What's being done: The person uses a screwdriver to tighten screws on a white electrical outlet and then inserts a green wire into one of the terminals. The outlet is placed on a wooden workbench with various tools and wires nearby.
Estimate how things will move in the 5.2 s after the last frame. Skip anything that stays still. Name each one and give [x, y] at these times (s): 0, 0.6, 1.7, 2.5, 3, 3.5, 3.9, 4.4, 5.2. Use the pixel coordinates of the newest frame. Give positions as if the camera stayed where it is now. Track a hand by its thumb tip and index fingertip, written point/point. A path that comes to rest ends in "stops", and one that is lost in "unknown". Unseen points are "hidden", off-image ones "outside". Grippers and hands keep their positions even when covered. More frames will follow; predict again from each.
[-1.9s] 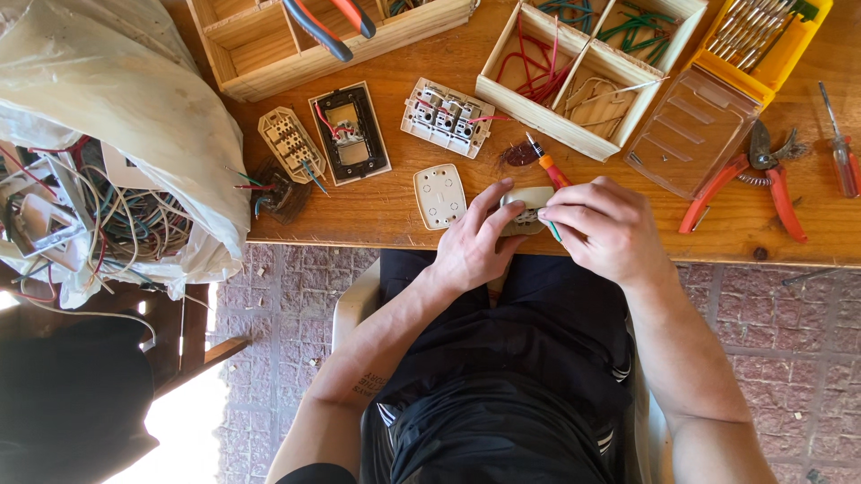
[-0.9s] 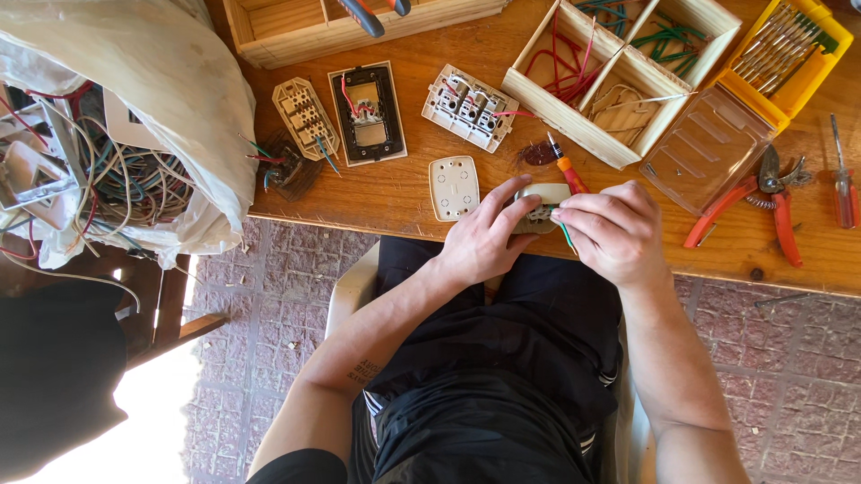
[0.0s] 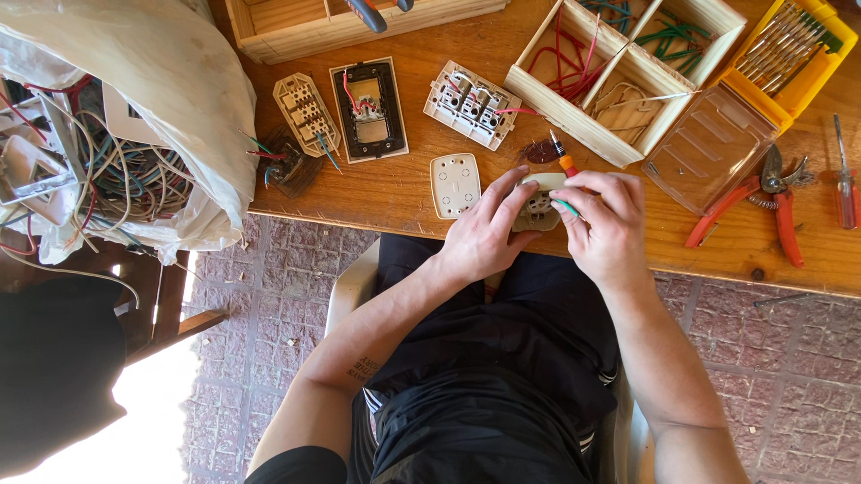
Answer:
white electrical outlet housing: [540, 203] [538, 201] [540, 196] [541, 180] stops
short green wire: [568, 207] [555, 216] [609, 202] [592, 214] [584, 217] [589, 218] [588, 218] [592, 216] [596, 222]
left hand: [535, 230]/[534, 183] [536, 229]/[532, 180] [537, 230]/[528, 166] [555, 217]/[558, 218] [555, 242]/[554, 245] stops
right hand: [555, 197]/[554, 192] [550, 197]/[547, 193] [589, 195]/[585, 191] [569, 214]/[559, 209] [570, 228]/[558, 231] [566, 229]/[561, 228] [564, 233]/[561, 231] [564, 229]/[565, 226] [564, 232]/[570, 224]

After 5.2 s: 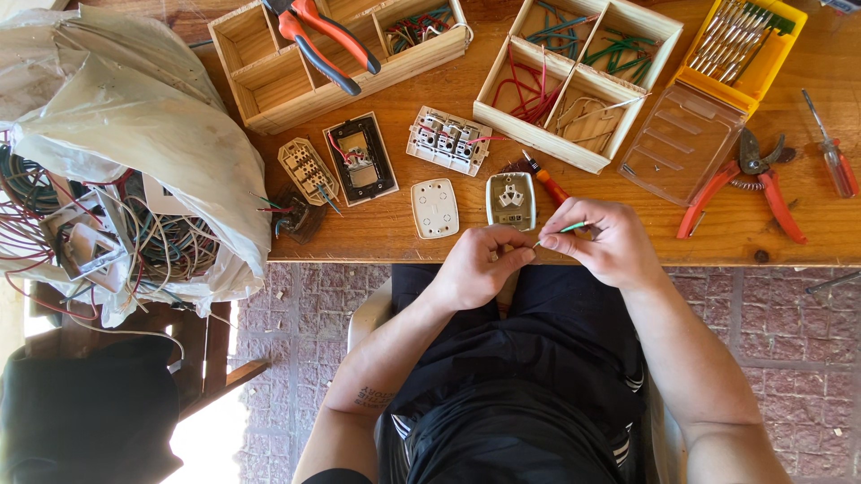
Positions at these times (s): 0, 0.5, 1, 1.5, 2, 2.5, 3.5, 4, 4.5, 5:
white electrical outlet housing: [510, 202] [510, 202] [510, 202] [510, 202] [510, 202] [510, 202] [529, 201] stops
short green wire: [568, 229] [564, 225] [564, 211] [549, 224] [526, 235] [515, 246] [561, 217] [552, 223] [556, 230] [533, 197]
left hand: [530, 254]/[535, 250] [527, 252]/[534, 248] [523, 249]/[523, 246] [525, 238]/[524, 229] [519, 232]/[519, 227] [514, 225]/[515, 220] [532, 228]/[522, 186] [533, 228]/[527, 192] [532, 227]/[527, 193] [531, 227]/[522, 188]
right hand: [539, 242]/[543, 234] [538, 237]/[540, 234] [544, 216]/[546, 223] [522, 226]/[530, 230] [524, 226]/[518, 223] [514, 229]/[512, 229] [552, 192]/[553, 206] [549, 198]/[548, 215] [543, 200]/[543, 213] [543, 197]/[535, 207]

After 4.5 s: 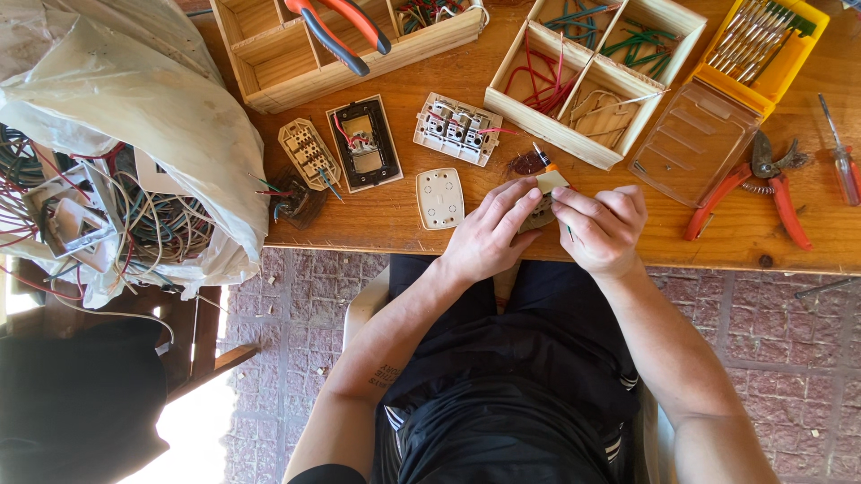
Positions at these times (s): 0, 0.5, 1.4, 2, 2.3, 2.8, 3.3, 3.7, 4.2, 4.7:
short green wire: [568, 229] [545, 193] [559, 200] [567, 204] [568, 200] [554, 187] [548, 187] [542, 188] hidden hidden
left hand: [541, 224]/[541, 189] [540, 223]/[536, 183] [538, 222]/[528, 177] stops
right hand: [556, 197]/[555, 210] [556, 194]/[547, 204] [545, 206]/[552, 201] [556, 218]/[570, 199] [570, 213]/[570, 193] [574, 197]/[568, 196] [569, 192]/[554, 185] [574, 188]/[551, 185] [555, 191]/[545, 187] [559, 187]/[544, 185]

